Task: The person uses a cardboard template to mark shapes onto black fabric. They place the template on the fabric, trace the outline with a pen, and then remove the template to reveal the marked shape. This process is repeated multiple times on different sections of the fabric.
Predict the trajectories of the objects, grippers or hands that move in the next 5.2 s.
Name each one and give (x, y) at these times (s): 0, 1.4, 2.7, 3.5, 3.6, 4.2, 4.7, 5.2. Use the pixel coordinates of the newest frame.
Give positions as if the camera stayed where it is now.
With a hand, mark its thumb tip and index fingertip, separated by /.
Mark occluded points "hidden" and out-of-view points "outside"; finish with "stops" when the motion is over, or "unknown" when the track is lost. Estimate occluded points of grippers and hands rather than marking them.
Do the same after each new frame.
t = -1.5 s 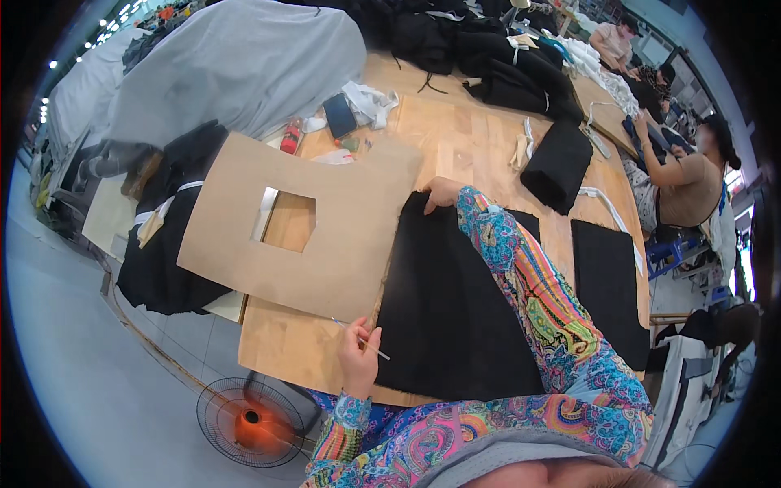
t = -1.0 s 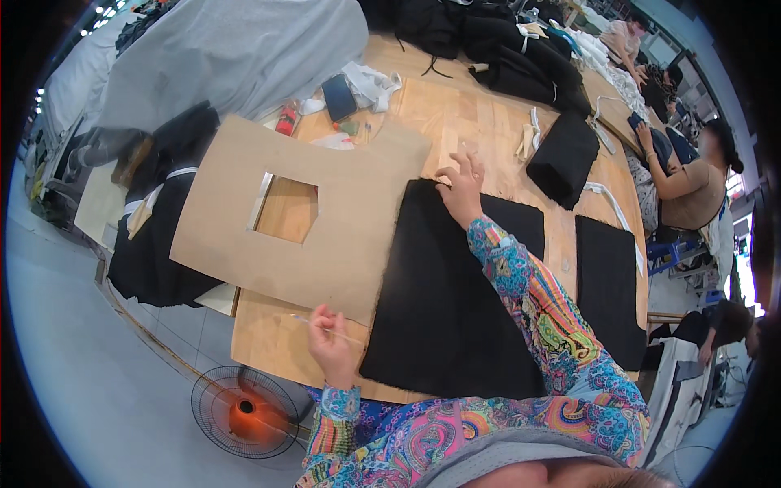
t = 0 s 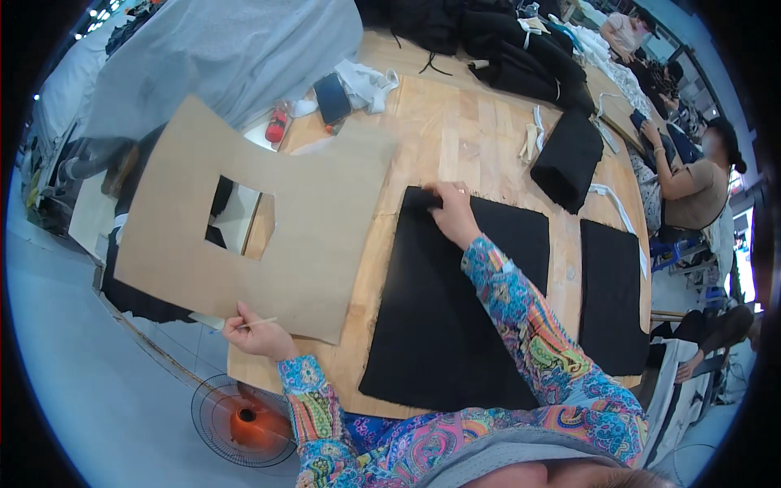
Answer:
brown cardboard template with pocket cutout: (286, 237) (285, 234) (288, 329) (468, 332) (455, 324) (443, 322) (449, 324) (483, 332)
thin marking pen: (254, 323) (249, 329) (199, 483) (353, 297) (348, 295) (339, 291) (344, 294) (388, 293)
black fabric panel: (449, 303) (442, 300) (484, 323) (452, 289) (450, 289) (458, 298) (473, 305) (473, 305)
left hand: (238, 305)/(244, 322) (233, 308)/(238, 323) (146, 447)/(152, 453) (368, 291)/(360, 287) (363, 290)/(356, 285) (349, 288)/(349, 284) (352, 289)/(352, 285) (391, 291)/(388, 289)
right hand: (433, 210)/(427, 197) (432, 212)/(434, 204) (583, 287)/(581, 255) (553, 365)/(556, 359) (548, 366)/(552, 359) (546, 360)/(545, 353) (559, 357)/(572, 335) (518, 314)/(534, 274)

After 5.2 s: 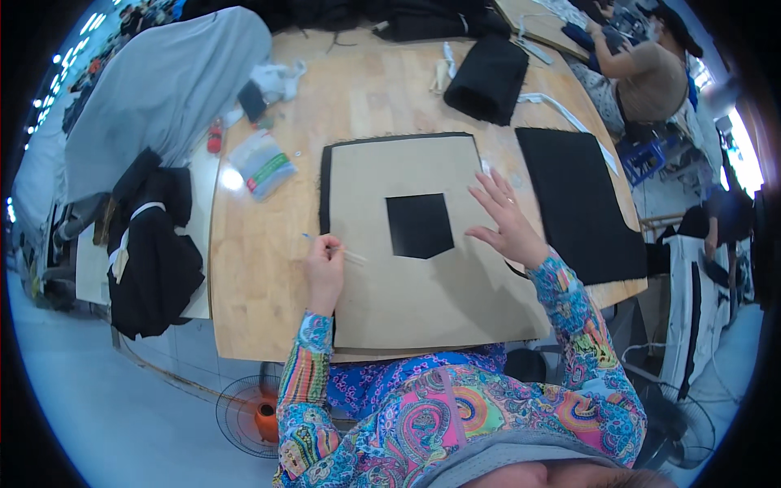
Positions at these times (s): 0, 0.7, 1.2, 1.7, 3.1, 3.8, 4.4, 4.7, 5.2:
brown cardboard template with pocket cutout: (445, 266) (427, 268) (429, 272) (429, 270) (432, 271) (429, 272) (428, 271) (434, 272) (445, 269)
thin marking pen: (338, 250) (345, 248) (344, 260) (346, 335) (346, 339) (342, 337) (382, 279) (383, 277) (371, 278)
left hand: (341, 247)/(337, 246) (354, 249)/(346, 244) (354, 266)/(347, 263) (352, 335)/(345, 335) (354, 335)/(346, 339) (351, 335)/(343, 338) (394, 279)/(379, 265) (391, 278)/(375, 263) (380, 279)/(367, 261)

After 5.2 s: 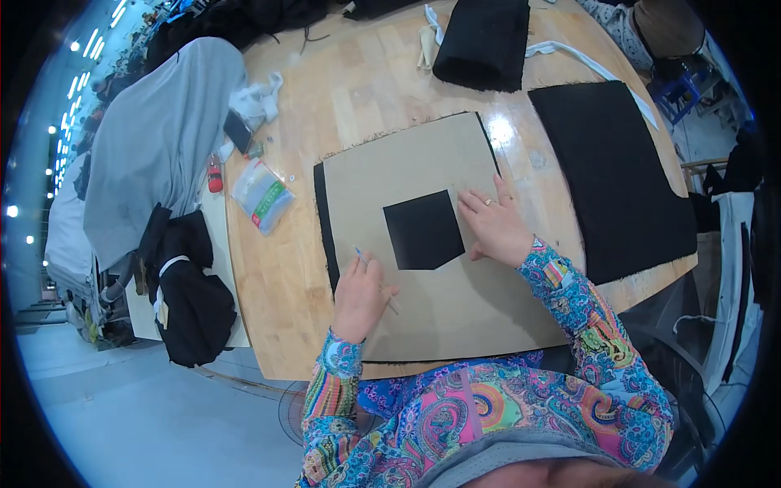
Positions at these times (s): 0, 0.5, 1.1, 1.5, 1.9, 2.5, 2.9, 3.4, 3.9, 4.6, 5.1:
thin marking pen: (383, 290) (394, 207) (415, 201) (381, 212) (350, 224) (352, 223) (363, 220) (361, 220) (376, 267) (412, 281) (413, 281)
left hand: (392, 290)/(376, 274) (423, 195)/(424, 191) (434, 195)/(431, 193) (409, 202)/(407, 200) (374, 212)/(372, 210) (371, 213)/(369, 211) (376, 212)/(373, 211) (374, 214)/(371, 212) (387, 259)/(385, 255) (420, 278)/(420, 272) (422, 277)/(421, 270)
right hand: (478, 254)/(467, 206) (476, 250)/(465, 210) (473, 234)/(465, 209) (477, 250)/(466, 212) stops

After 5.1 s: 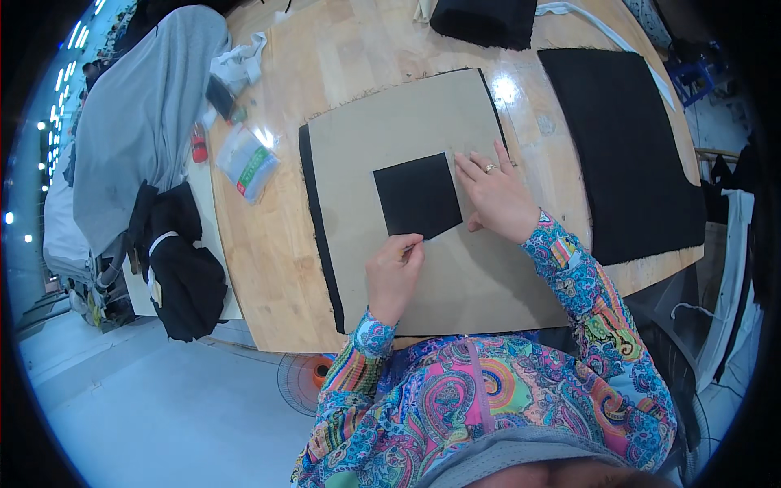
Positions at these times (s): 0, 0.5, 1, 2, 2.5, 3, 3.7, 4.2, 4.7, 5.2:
brown cardboard template with pocket cutout: (459, 240) (459, 240) (468, 243) (459, 240) (456, 239) (458, 240) (467, 243) (454, 238) (455, 237) (300, 262)
thin marking pen: (406, 250) (373, 250) (439, 237) (408, 252) (420, 164) (425, 165) (447, 230) (325, 263) (307, 269) (204, 305)
black fabric panel: (427, 201) (427, 201) (427, 201) (427, 201) (427, 201) (427, 201) (427, 201) (427, 201) (427, 201) (447, 221)
left hand: (416, 246)/(415, 239) (383, 243)/(381, 236) (453, 230)/(453, 223) (419, 245)/(418, 239) (433, 160)/(430, 156) (436, 159)/(433, 154) (455, 226)/(456, 221) (336, 246)/(328, 242) (327, 245)/(314, 248) (219, 295)/(213, 293)
right hand: (478, 220)/(463, 168) (479, 219)/(465, 169) (477, 220)/(464, 171) (477, 219)/(464, 171) (476, 217)/(463, 172) (475, 217)/(465, 179) (472, 215)/(461, 173) (478, 227)/(478, 168) (487, 248)/(508, 193) (553, 281)/(568, 270)

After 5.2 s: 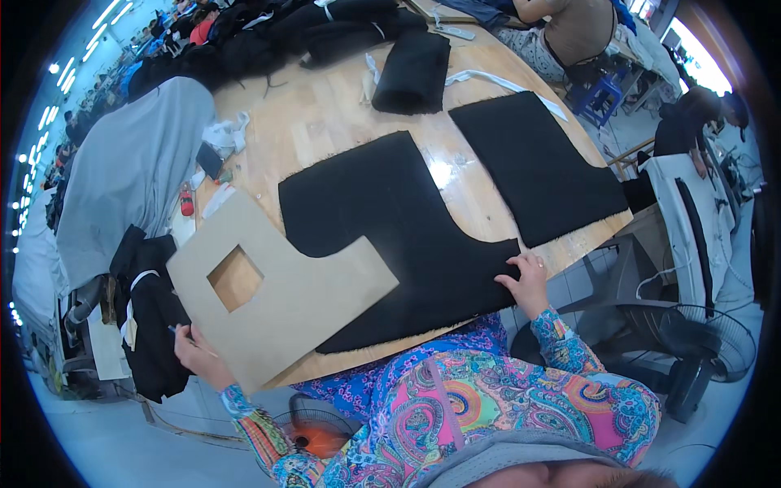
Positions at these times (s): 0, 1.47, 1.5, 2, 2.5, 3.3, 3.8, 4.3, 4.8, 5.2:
brown cardboard template with pocket cutout: (277, 296) (279, 286) (279, 286) (279, 286) (279, 286) (279, 286) (279, 286) (279, 286) (279, 286) (290, 287)
thin marking pen: (184, 335) (402, 66) (397, 53) (500, 141) (521, 228) (488, 296) (502, 292) (511, 295) (370, 316) (215, 342)
black fabric panel: (397, 238) (508, 119) (502, 99) (532, 123) (534, 166) stops
black fabric panel: hidden (448, 238) (448, 238) (448, 238) (448, 238) (405, 233) (390, 234) (396, 233) (387, 234) (387, 234)
left hand: (200, 326)/(194, 325) (405, 80)/(409, 73) (410, 57)/(411, 49) (500, 162)/(501, 160) (521, 236)/(523, 236) (481, 317)/(483, 312) (501, 309)/(501, 301) (513, 298)/(511, 296) (365, 292)/(355, 290) (235, 329)/(222, 339)
right hand: (499, 279)/(509, 265) (599, 70)/(594, 60) (606, 55)/(601, 43) (606, 139)/(613, 122) (610, 205)/(623, 187) (466, 158)/(466, 149) (400, 149)/(405, 144) (407, 143)/(412, 140) (430, 224)/(419, 191) (435, 294)/(423, 248)

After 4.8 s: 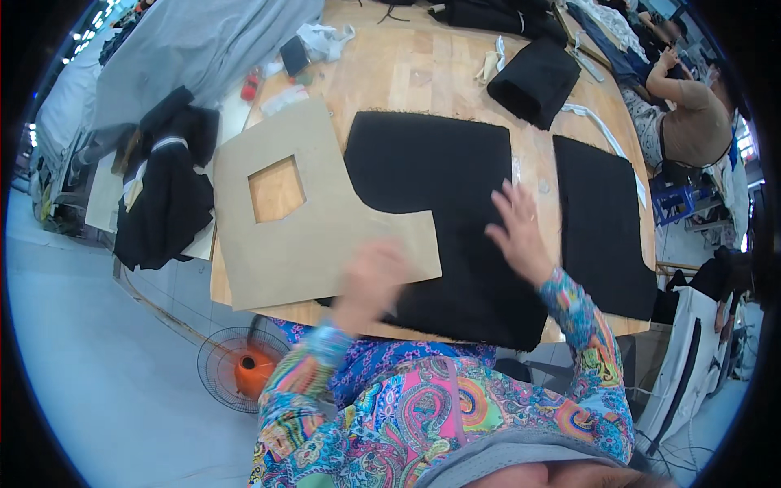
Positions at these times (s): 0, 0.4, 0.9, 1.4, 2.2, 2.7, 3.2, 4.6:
brown cardboard template with pocket cutout: (315, 217) (318, 218) (321, 219) (320, 220) (447, 261) (455, 256) (452, 250) (434, 247)
thin marking pen: (390, 293) (215, 238) (213, 236) (204, 242) (335, 242) (352, 229) (350, 226) (336, 311)
left hand: (398, 266)/(389, 259) (241, 233)/(223, 238) (231, 228)/(219, 234) (213, 233)/(207, 239) (347, 232)/(340, 233) (358, 222)/(353, 220) (358, 219)/(353, 217) (344, 304)/(338, 304)
right hand: (489, 232)/(496, 195) (458, 300)/(470, 250) (441, 269)/(457, 230) (459, 252)/(462, 224) (501, 229)/(505, 206) (415, 176)/(416, 147) (381, 168)/(387, 134) (384, 163)/(389, 130)

